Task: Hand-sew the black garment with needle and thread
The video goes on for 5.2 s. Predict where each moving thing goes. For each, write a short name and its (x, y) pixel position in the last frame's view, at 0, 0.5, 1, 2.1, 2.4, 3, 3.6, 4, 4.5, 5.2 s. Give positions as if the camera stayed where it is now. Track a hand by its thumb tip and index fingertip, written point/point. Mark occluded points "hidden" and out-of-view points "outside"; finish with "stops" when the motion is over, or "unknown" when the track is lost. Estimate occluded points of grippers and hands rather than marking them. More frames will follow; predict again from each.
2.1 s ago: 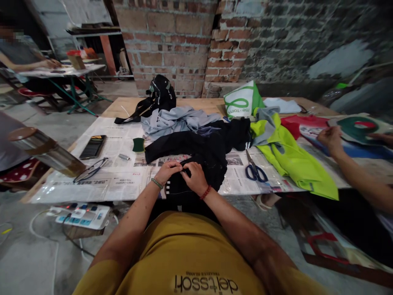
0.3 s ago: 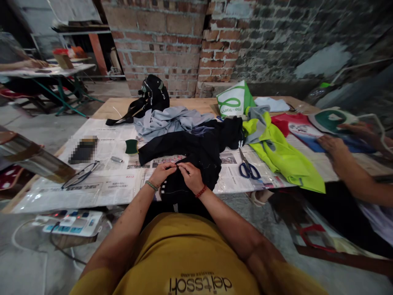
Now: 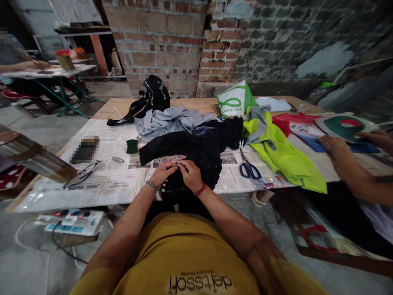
black garment with white stripes: (195, 155) (195, 150) (195, 151) (191, 146) (191, 158) (193, 161) (193, 162) (193, 162) (184, 169) (193, 163)
sewing needle with thread: (178, 164) (182, 160) (180, 162) (187, 158) (193, 167) (210, 185) (227, 190) (213, 180) (188, 153) (210, 153)
left hand: (177, 168)/(177, 169) (178, 167)/(176, 169) (179, 169)/(177, 169) (177, 169)/(177, 166) (174, 171)/(174, 164) (168, 195)/(168, 191) (167, 206)/(165, 196) (166, 202)/(165, 199) (161, 168)/(162, 165) (178, 170)/(178, 170)
right hand: (180, 165)/(176, 164) (184, 157)/(183, 157) (182, 161)/(181, 159) (195, 150)/(193, 149) (202, 154)/(199, 154) (219, 176)/(216, 174) (244, 179)/(241, 179) (218, 175)/(216, 173) (190, 153)/(187, 154) (213, 150)/(210, 148)

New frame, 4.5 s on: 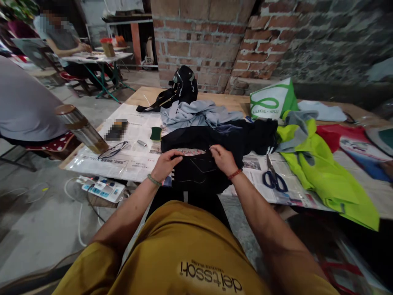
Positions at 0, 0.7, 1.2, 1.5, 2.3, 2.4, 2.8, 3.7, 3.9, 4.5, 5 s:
black garment with white stripes: (204, 163) (213, 159) (214, 159) (215, 157) (216, 158) (216, 159) (216, 158) (216, 157) (214, 154) stops
sewing needle with thread: (210, 148) (234, 152) (200, 171) (201, 171) (202, 171) (202, 172) (202, 172) (205, 170) (217, 164) (203, 168) (203, 173)
left hand: (182, 158)/(183, 155) (197, 163)/(197, 163) (195, 164)/(195, 164) (196, 165)/(196, 165) (199, 169)/(200, 167) (200, 170)/(201, 169) (201, 173)/(203, 173) (201, 173)/(203, 172) (199, 171)/(201, 169) stops
right hand: (212, 149)/(209, 149) (238, 150)/(234, 148) (203, 175)/(199, 176) (205, 174)/(201, 176) (204, 176)/(200, 173) (204, 175)/(201, 173) (204, 175)/(202, 174) (206, 174)/(204, 169) (219, 165)/(216, 161) (204, 168)/(202, 170) (204, 172)/(203, 173)

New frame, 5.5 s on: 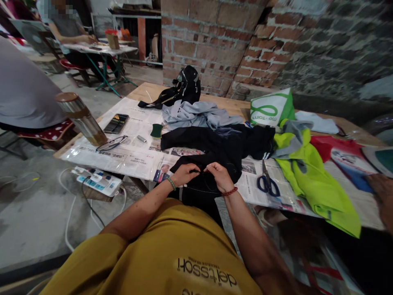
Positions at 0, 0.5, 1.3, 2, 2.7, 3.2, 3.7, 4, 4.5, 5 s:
black garment with white stripes: (214, 154) (213, 154) (214, 154) (213, 153) (211, 150) (209, 155) (204, 156) stops
sewing needle with thread: (205, 170) (204, 171) (205, 171) (204, 169) (205, 163) (218, 156) (215, 151) (215, 138) (224, 126) (225, 148)
left hand: (198, 173)/(201, 173) (202, 178)/(202, 174) (202, 177)/(201, 176) (199, 171)/(200, 169) (199, 171)/(199, 170) (197, 165)/(197, 164) (192, 153)/(191, 152) stops
right hand: (207, 166)/(206, 169) (206, 169)/(207, 168) (205, 167)/(207, 168) (204, 166)/(206, 167) (206, 159)/(208, 160) (223, 147)/(223, 150) (220, 143)/(221, 144) (222, 132)/(224, 132) (233, 119)/(234, 117) (232, 141)/(232, 140)

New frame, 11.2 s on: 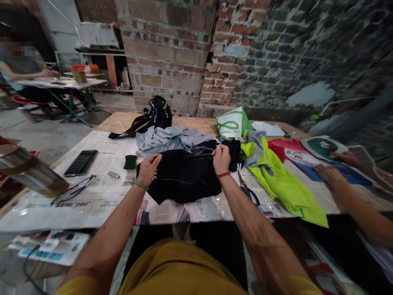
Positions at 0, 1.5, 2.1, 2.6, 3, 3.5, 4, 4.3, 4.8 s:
sewing needle with thread: hidden (210, 153) (174, 159) (175, 166) (173, 167) (172, 167) (174, 166) (174, 167) (171, 169)
left hand: (160, 158)/(161, 157) (167, 168)/(167, 168) (168, 168)/(168, 167) (171, 168)/(171, 169) (171, 167)/(171, 169) (171, 167)/(171, 169) (173, 169)/(174, 170) (173, 169)/(174, 170) (170, 167)/(170, 168)

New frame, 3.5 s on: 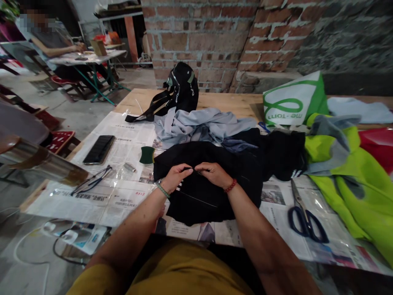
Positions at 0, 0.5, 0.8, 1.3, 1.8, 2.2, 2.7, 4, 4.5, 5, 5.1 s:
black garment with white stripes: (206, 184) (206, 185) (206, 185) (204, 185) (201, 186) stops
sewing needle with thread: (195, 169) (197, 170) (197, 171) (193, 174) (194, 172) (192, 173) (191, 174) (199, 166) (221, 137) (206, 149) (199, 158)
right hand: (199, 171)/(194, 172) (200, 166)/(201, 164) (200, 163)/(200, 166) (194, 167)/(195, 173) (198, 178)/(195, 171) (193, 175)/(191, 175) (192, 176)/(190, 176) (208, 148)/(210, 150) (228, 119)/(231, 122) (208, 146)/(206, 147) (202, 157)/(199, 158)

